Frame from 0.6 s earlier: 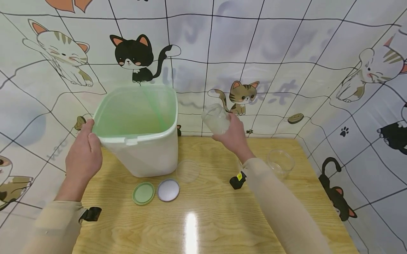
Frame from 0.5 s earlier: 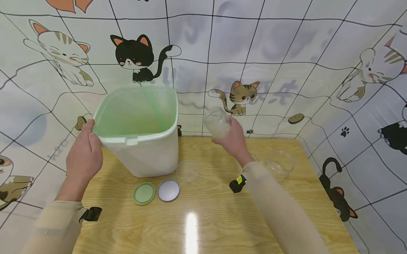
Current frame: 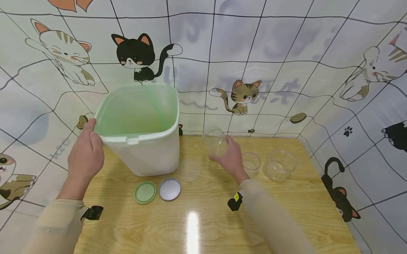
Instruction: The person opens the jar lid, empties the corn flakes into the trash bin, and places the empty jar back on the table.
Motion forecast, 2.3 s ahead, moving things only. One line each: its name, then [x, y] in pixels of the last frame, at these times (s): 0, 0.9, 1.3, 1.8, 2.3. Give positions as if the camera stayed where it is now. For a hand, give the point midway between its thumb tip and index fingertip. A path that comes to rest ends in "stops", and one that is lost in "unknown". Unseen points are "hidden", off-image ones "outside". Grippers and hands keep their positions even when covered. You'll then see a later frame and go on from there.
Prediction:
tall clear glass jar: [216, 143] [222, 159] [223, 161] stops
right hand: [219, 145] [223, 162] [224, 164] [226, 168] unknown

